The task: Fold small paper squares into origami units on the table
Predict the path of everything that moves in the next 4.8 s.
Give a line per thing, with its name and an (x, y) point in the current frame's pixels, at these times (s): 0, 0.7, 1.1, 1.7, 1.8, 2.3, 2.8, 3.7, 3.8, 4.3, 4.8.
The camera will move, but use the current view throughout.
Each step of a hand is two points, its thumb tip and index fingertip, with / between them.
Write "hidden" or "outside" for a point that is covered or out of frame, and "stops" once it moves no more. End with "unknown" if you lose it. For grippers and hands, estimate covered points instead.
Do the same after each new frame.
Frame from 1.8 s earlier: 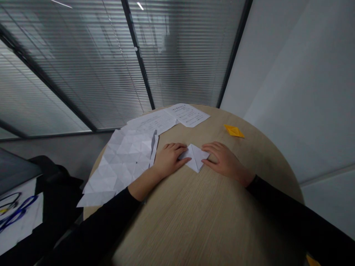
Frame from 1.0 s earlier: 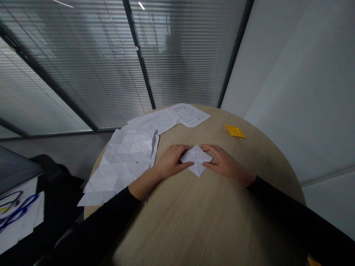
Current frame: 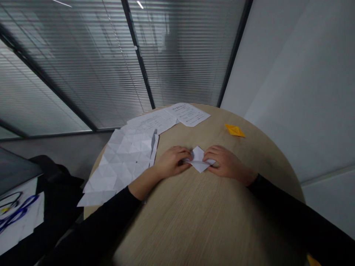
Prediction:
white origami paper boat: (199, 160) (197, 158) (197, 158) (194, 155) (194, 154) (197, 153) (196, 157) (195, 160) stops
left hand: (191, 163)/(192, 162) (192, 163)/(196, 158) (193, 158)/(192, 159) (192, 157)/(189, 145) (192, 159)/(190, 146) (186, 157)/(193, 151) (191, 162)/(194, 159) (191, 166)/(194, 158) (191, 167)/(194, 157) (194, 168)/(194, 158) (191, 158)/(191, 157)
right hand: (206, 165)/(203, 164) (203, 161)/(196, 157) (200, 160)/(196, 159) (198, 151)/(196, 149) (200, 150)/(197, 148) (206, 154)/(202, 151) (204, 162)/(199, 160) (199, 169)/(193, 157) stops

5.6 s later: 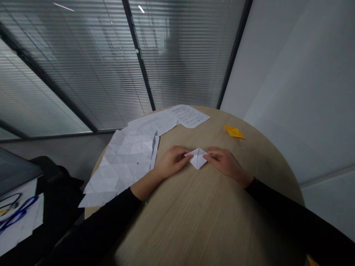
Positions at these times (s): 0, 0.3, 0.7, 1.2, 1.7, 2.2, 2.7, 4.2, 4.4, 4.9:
white origami paper boat: (198, 158) (196, 162) (196, 165) (198, 165) (199, 166) (201, 166) (202, 168) (197, 159) (197, 156) (197, 162)
left hand: (192, 156)/(193, 155) (190, 158)/(191, 158) (191, 169)/(195, 165) (192, 165)/(193, 163) (194, 164)/(194, 165) (195, 165)/(195, 164) (197, 170)/(196, 167) (192, 158)/(195, 156) (191, 163)/(196, 152) (196, 162)/(196, 162)
right hand: (203, 156)/(202, 159) (202, 158)/(199, 159) (205, 166)/(196, 165) (202, 161)/(198, 162) (203, 161)/(198, 164) (204, 162)/(201, 162) (202, 167)/(199, 166) (202, 160)/(199, 160) (202, 161)/(197, 154) (199, 160)/(198, 161)

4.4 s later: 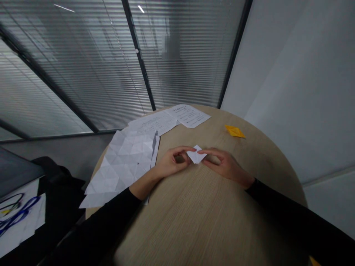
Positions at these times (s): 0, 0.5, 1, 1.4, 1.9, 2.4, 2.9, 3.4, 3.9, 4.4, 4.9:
white origami paper boat: (197, 155) (197, 162) (197, 161) (198, 149) (197, 156) (201, 150) (231, 134) stops
creased white paper sheet with a dot: (135, 157) (135, 157) (135, 157) (135, 157) (135, 157) (135, 157) (135, 157) (135, 157) (134, 157) (131, 154) (188, 154)
left hand: (191, 162)/(196, 152) (197, 162)/(196, 161) (194, 155)/(194, 156) (185, 147)/(183, 149) (195, 159)/(192, 156) (195, 160)/(193, 154) (195, 163)/(194, 155) (180, 160)/(175, 152) (153, 159)/(145, 158) (145, 154)/(144, 157) (195, 155)/(194, 154)
right hand: (203, 161)/(197, 154) (200, 160)/(198, 161) (202, 156)/(205, 160) (211, 145)/(213, 149) (205, 154)/(207, 155) (211, 149)/(211, 149) (220, 150)/(218, 136) (210, 164)/(203, 150) (210, 165)/(203, 150) (209, 165)/(203, 150) (219, 149)/(217, 137)

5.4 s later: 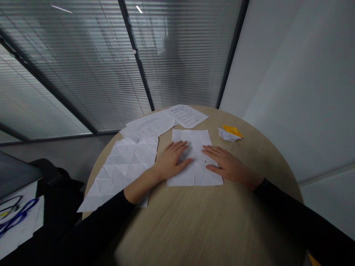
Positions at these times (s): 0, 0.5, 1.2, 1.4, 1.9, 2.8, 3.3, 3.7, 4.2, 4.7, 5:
creased white paper sheet with a dot: (194, 157) (193, 158) (189, 155) (189, 152) (203, 153) (199, 156) (198, 153) (198, 149) (197, 153) stops
left hand: (193, 162)/(191, 149) (188, 161)/(185, 149) (186, 158)/(184, 148) (187, 165)/(190, 154) (189, 172)/(192, 158) (191, 170)/(194, 155) (190, 163)/(189, 158) (182, 159)/(186, 157) (185, 164)/(189, 161) (185, 164)/(188, 160) (182, 162)/(187, 159)
right hand: (206, 167)/(199, 152) (217, 194)/(201, 158) (211, 172)/(204, 163) (216, 160)/(210, 159) (227, 146)/(227, 147) (206, 171)/(201, 151) (209, 170)/(202, 153) (216, 159)/(207, 156) (213, 164)/(207, 159) (213, 165)/(207, 160) (213, 170)/(205, 165)

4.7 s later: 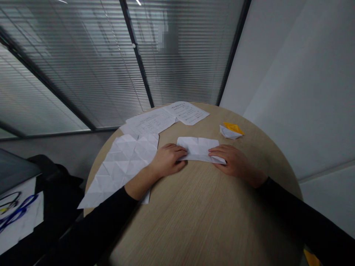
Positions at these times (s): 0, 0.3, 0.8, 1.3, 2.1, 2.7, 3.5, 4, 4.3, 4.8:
creased white paper sheet with a dot: (199, 149) (199, 151) (195, 153) (201, 168) (200, 163) (199, 161) (194, 156) (190, 156) (194, 156) (199, 150)
left hand: (185, 161)/(189, 157) (182, 159)/(187, 156) (184, 152)/(181, 149) (189, 163)/(198, 164) (188, 161)/(195, 165) (188, 159)/(186, 147) (193, 161)/(191, 154) (191, 158)/(188, 164) (188, 152)/(190, 154) (182, 142)/(182, 145)
right hand: (213, 162)/(207, 157) (213, 167)/(206, 162) (213, 165)/(205, 157) (213, 155)/(212, 140) (204, 145)/(204, 137) (211, 148)/(210, 140) (209, 153)/(207, 133) (204, 155)/(203, 135) (212, 144)/(211, 134) (218, 138)/(219, 137)

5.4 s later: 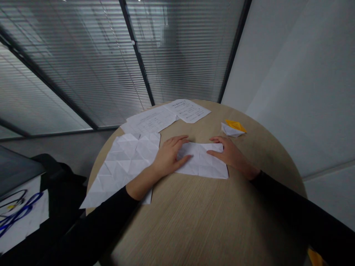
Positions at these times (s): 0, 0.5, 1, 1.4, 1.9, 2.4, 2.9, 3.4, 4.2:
creased white paper sheet with a dot: (200, 160) (197, 156) (196, 156) (200, 158) (201, 159) (199, 159) (205, 151) (200, 157) (201, 159)
left hand: (191, 157)/(191, 144) (194, 164)/(198, 155) (186, 154)/(180, 135) (194, 176)/(199, 157) (194, 167)/(196, 163) (192, 161)/(192, 149) (186, 154)/(192, 153) (187, 157)/(186, 146) (189, 156)/(189, 149)
right hand: (208, 151)/(209, 140) (202, 168)/(196, 149) (201, 172)/(195, 150) (206, 173)/(199, 149) (211, 160)/(207, 161) (210, 159)/(204, 148) (220, 152)/(214, 152) (212, 156)/(208, 145) (211, 159)/(208, 143)

